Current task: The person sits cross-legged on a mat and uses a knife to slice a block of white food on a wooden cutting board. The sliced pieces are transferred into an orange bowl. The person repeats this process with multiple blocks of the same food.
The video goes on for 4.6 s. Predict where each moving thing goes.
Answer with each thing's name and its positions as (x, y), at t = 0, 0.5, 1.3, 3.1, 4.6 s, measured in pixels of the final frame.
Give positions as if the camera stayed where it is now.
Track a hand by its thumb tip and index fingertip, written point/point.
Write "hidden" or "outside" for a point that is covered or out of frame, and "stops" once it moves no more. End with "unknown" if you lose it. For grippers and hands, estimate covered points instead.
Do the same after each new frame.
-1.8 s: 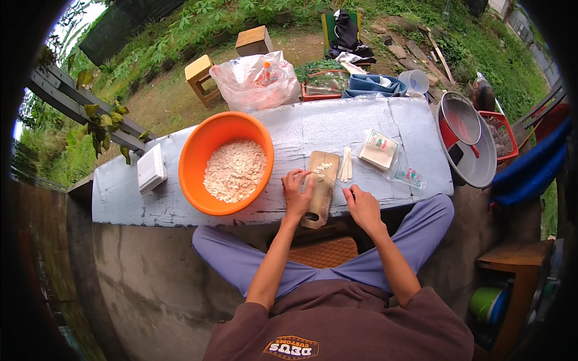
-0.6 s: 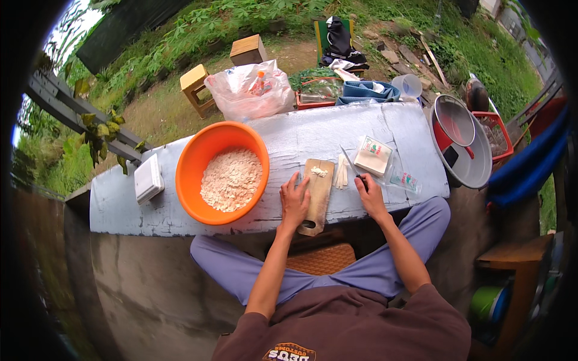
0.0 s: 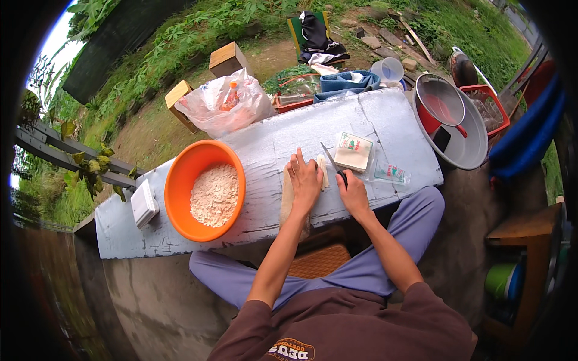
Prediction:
black-handled kitchen knife: (335, 165) (335, 165) (328, 176) (311, 204) (306, 215)
thin white food strip: hidden (320, 168) (292, 199) (301, 195) (299, 198)
left hand: (319, 171)/(314, 166) (320, 171)/(316, 168) (300, 197)/(299, 195) (296, 209)/(297, 203) (292, 217)/(292, 212)
right hand: (338, 176)/(342, 176) (337, 176)/(342, 177) (334, 189)/(338, 187) (316, 209)/(323, 212) (310, 217)/(319, 219)

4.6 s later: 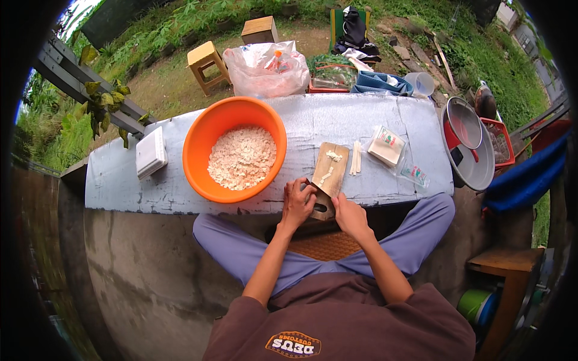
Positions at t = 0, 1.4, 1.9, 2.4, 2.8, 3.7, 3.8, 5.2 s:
black-handled kitchen knife: (329, 196) (323, 202) (329, 197) (343, 188) (342, 195) (346, 180) (346, 178) (344, 171)
left hand: (313, 196)/(314, 191) (311, 196)/(307, 196) (311, 197)/(310, 195) (324, 186)/(324, 176) (324, 186)/(326, 177) (313, 196)/(313, 187) (313, 196)/(311, 188) (313, 180)/(313, 167)
right hand: (333, 198)/(339, 203) (327, 205)/(334, 208) (333, 200)/(340, 206) (350, 195)/(354, 203) (345, 202)/(350, 206) (349, 189)/(353, 194) (351, 188)/(355, 193) (351, 177)/(356, 176)

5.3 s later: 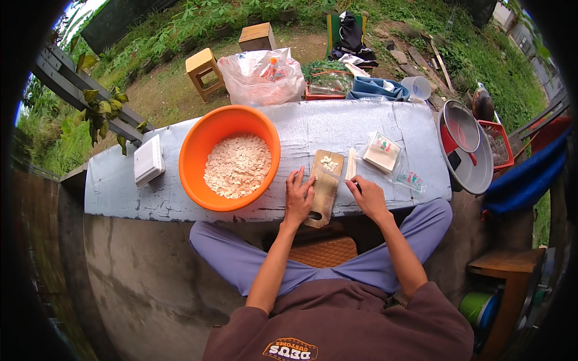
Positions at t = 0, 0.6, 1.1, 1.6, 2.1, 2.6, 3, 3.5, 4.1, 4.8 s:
black-handled kitchen knife: (340, 180) (349, 175) (357, 168) (356, 167) (336, 190) (334, 189) (331, 191) (329, 198) (327, 202) (324, 207)
thin white food strip: hidden hidden (346, 162) (345, 163) (318, 180) stops
left hand: (308, 188)/(308, 174) (308, 188)/(308, 176) (346, 170)/(341, 164) (343, 169)/(340, 168) (315, 187)/(315, 182) (315, 191)/(318, 184) (314, 193)/(316, 187) (311, 196)/(314, 190) (310, 200)/(311, 195) (307, 203)/(307, 199)
right hand: (347, 186)/(352, 186) (358, 182)/(356, 188) (364, 176)/(360, 182) (362, 177)/(361, 182) (345, 196)/(348, 199) (341, 196)/(344, 198) (339, 197)/(343, 200) (336, 202)/(342, 206) (331, 204)/(338, 208) (330, 209)/(338, 212)

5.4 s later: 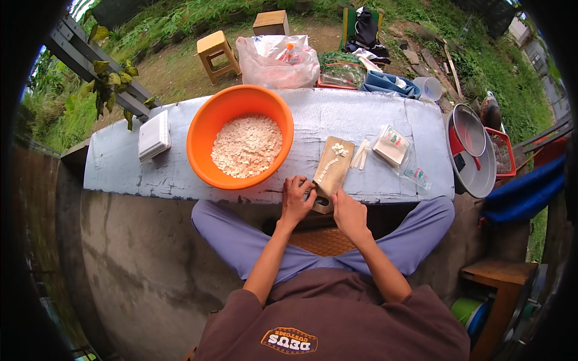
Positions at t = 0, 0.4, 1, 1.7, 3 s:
black-handled kitchen knife: (328, 195) (326, 196) (328, 198) (347, 179) (371, 165)
left hand: (313, 191)/(312, 188) (312, 190)/(308, 190) (313, 191)/(310, 191) (328, 170)/(325, 157) (358, 154)/(355, 150)
right hand: (332, 197)/(339, 199) (331, 200)/(337, 202) (329, 201)/(335, 203) (353, 183)/(357, 190) (376, 175)/(375, 178)

